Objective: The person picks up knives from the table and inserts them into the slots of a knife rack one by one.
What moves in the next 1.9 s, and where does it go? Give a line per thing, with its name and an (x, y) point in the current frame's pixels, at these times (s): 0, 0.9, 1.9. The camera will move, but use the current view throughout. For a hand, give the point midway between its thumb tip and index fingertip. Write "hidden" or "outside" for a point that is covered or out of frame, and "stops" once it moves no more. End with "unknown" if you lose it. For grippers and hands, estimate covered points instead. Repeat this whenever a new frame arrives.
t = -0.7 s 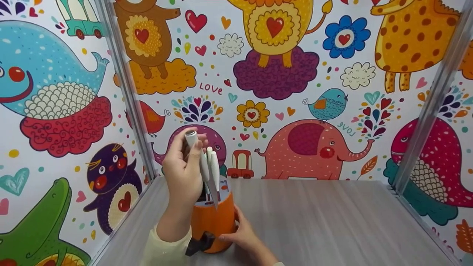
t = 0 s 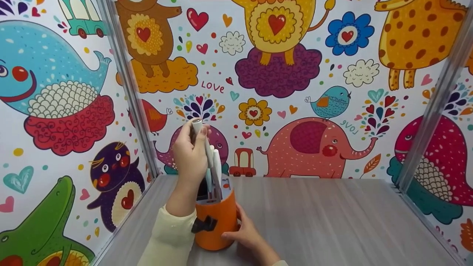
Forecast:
white-handled knife: (205, 159) (213, 162) (217, 171)
left hand: (204, 126) (214, 138) (220, 156)

